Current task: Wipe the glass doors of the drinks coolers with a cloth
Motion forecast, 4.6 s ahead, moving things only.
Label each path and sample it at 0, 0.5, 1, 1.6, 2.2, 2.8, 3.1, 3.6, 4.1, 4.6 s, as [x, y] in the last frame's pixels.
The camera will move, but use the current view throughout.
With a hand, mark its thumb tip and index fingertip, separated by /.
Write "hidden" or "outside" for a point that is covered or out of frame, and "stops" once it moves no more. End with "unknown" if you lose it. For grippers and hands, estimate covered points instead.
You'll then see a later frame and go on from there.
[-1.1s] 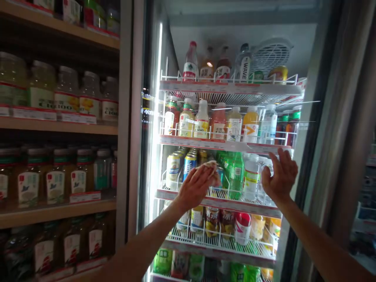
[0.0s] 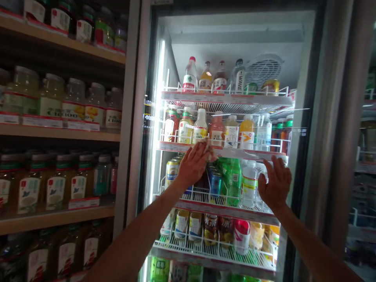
crumpled beige cloth: [206, 151] [220, 147] [212, 139] [236, 133] [245, 116] [296, 132] [227, 154] [231, 158] [227, 166] [233, 167]
left hand: [204, 161]/[210, 150] [222, 160]/[226, 145] [180, 154]/[175, 138] stops
right hand: [260, 174]/[264, 160] [254, 171]/[258, 156] [201, 155]/[200, 140] [233, 147]/[227, 136] [240, 128]/[238, 114] [280, 139]/[290, 125] [227, 169]/[221, 156] [228, 172]/[225, 159] [225, 179]/[221, 165] [228, 180]/[225, 166]

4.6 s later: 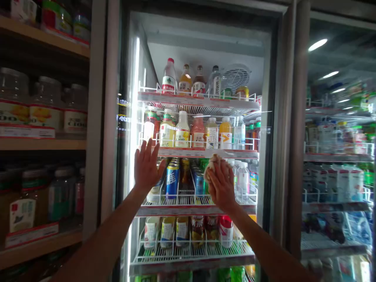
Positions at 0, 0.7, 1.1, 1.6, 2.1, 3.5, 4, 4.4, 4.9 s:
crumpled beige cloth: [216, 168] [250, 170] [226, 179] [214, 193] [212, 177] [211, 160] [233, 149] [261, 137] [249, 131]
right hand: [212, 181]/[209, 168] [237, 181]/[239, 168] [222, 193]/[219, 181] [213, 208]/[206, 196] [214, 191]/[209, 178] [208, 172]/[205, 159] [225, 160]/[228, 145] [248, 143]/[254, 131] [237, 142]/[240, 129]

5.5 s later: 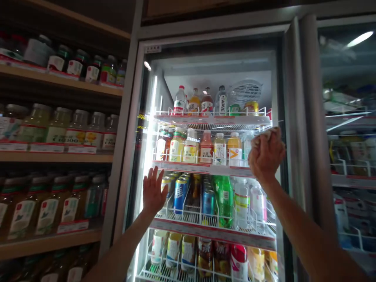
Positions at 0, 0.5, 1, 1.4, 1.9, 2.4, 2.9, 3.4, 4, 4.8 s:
crumpled beige cloth: [267, 139] [243, 135] [199, 137] [182, 162] [204, 175] [210, 189] [221, 199] [214, 215] [251, 203] [209, 195]
left hand: [166, 184]/[163, 171] [163, 173]/[159, 159] [165, 173]/[159, 159] unknown
right hand: [251, 146]/[257, 133] [230, 145]/[234, 133] [195, 146]/[193, 135] [181, 173]/[175, 162] [203, 189]/[196, 178] [209, 204]/[203, 192] [215, 214]/[210, 200] [211, 230]/[205, 216] [239, 215]/[241, 199] [206, 211]/[201, 197]

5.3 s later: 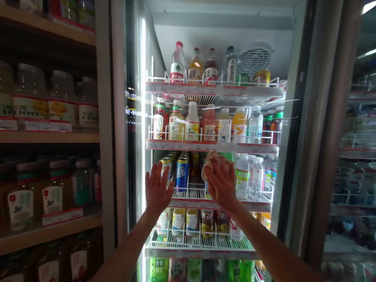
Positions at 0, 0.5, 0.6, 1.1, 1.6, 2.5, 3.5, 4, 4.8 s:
crumpled beige cloth: [212, 165] [227, 157] [218, 160] [224, 148] [262, 143] [271, 130] [268, 117] [266, 110] [211, 146]
right hand: [211, 179]/[206, 166] [222, 170]/[219, 156] [215, 174]/[210, 161] [221, 162]/[218, 149] [247, 155]/[251, 139] [253, 141]/[260, 125] unknown

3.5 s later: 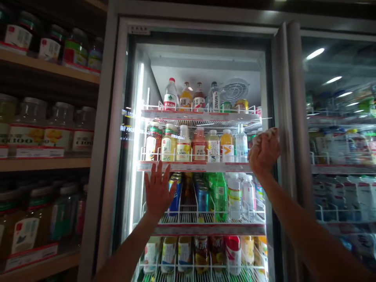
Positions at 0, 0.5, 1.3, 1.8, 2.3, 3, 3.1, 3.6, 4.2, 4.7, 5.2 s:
crumpled beige cloth: [247, 141] [245, 135] [199, 167] [213, 178] [207, 182] [185, 189] [202, 170] [229, 168] [235, 174] [253, 180] [269, 179]
left hand: [175, 180]/[170, 165] [176, 181]/[170, 165] [176, 181]/[170, 165] [176, 182]/[170, 166] [164, 191]/[163, 175] [164, 191]/[163, 176] [164, 191]/[163, 176] [163, 192]/[163, 177] [166, 201]/[162, 186] stops

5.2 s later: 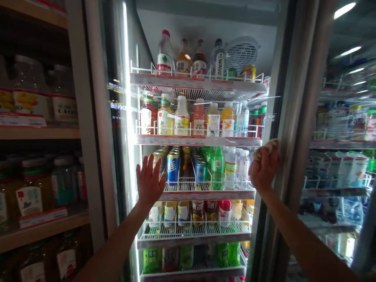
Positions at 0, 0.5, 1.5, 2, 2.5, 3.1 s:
crumpled beige cloth: [267, 151] [221, 157] [160, 137] [149, 133] [158, 139] [157, 140]
left hand: [165, 173]/[161, 159] [164, 186]/[162, 171] [150, 211]/[156, 197] [122, 212]/[128, 200] [164, 163]/[159, 144] [157, 131]/[151, 119]
right hand: [253, 165]/[260, 151] [212, 175]/[209, 162] [158, 159]/[147, 147] [149, 157]/[136, 147] [166, 155]/[158, 136] [254, 133]/[262, 117]

